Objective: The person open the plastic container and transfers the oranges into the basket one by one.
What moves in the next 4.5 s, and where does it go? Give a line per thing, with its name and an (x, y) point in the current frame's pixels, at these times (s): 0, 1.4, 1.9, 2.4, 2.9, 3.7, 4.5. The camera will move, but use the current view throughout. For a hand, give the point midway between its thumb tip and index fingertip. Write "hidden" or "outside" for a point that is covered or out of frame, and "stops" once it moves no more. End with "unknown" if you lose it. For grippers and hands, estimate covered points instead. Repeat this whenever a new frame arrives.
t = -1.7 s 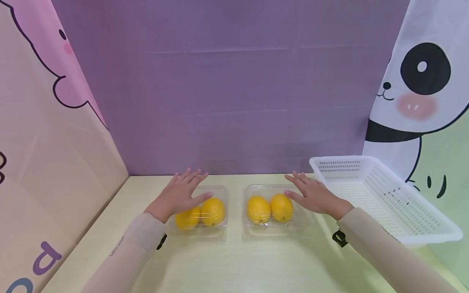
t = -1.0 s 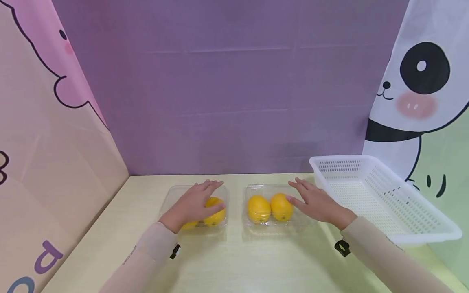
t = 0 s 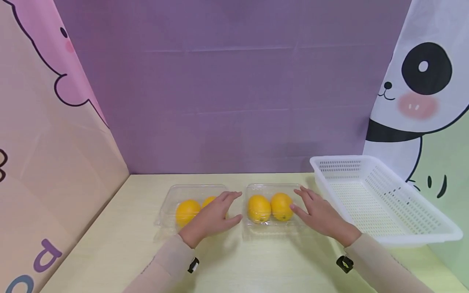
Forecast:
left hand: (235, 203) (251, 210) stops
right hand: (285, 197) (293, 206) (295, 208) (299, 211) (299, 215) (301, 217) (302, 221)

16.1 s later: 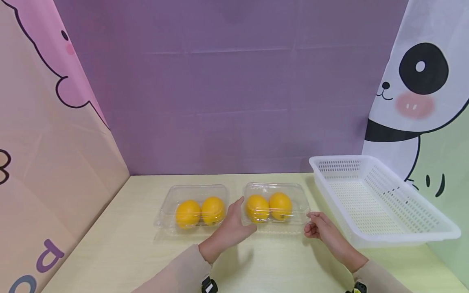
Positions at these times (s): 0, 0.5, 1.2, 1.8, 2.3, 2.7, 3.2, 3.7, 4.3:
left hand: (243, 209) (246, 208) (251, 210) (250, 207) (249, 205) (250, 202) (250, 193) (249, 185) (245, 176)

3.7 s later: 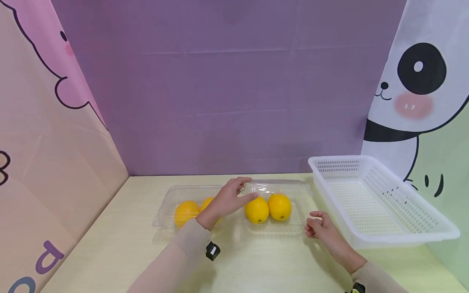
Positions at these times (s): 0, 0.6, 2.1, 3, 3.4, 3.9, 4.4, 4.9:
clear plastic clamshell container: (275, 205) (275, 203) (274, 198) (274, 195) stops
left hand: (248, 186) (244, 176) (241, 162) (239, 163) (237, 164) (238, 167) stops

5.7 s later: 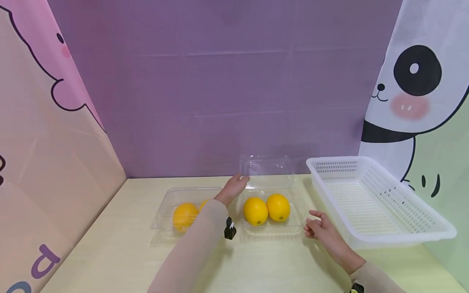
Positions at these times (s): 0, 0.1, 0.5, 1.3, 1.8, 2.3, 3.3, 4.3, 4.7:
left hand: (239, 174) (239, 174) (238, 176) (237, 184) (238, 189) (237, 196) (236, 204) stops
right hand: (300, 213) (300, 213) (300, 214) (300, 214) (300, 213) (300, 214) (300, 214) (294, 202) (290, 197)

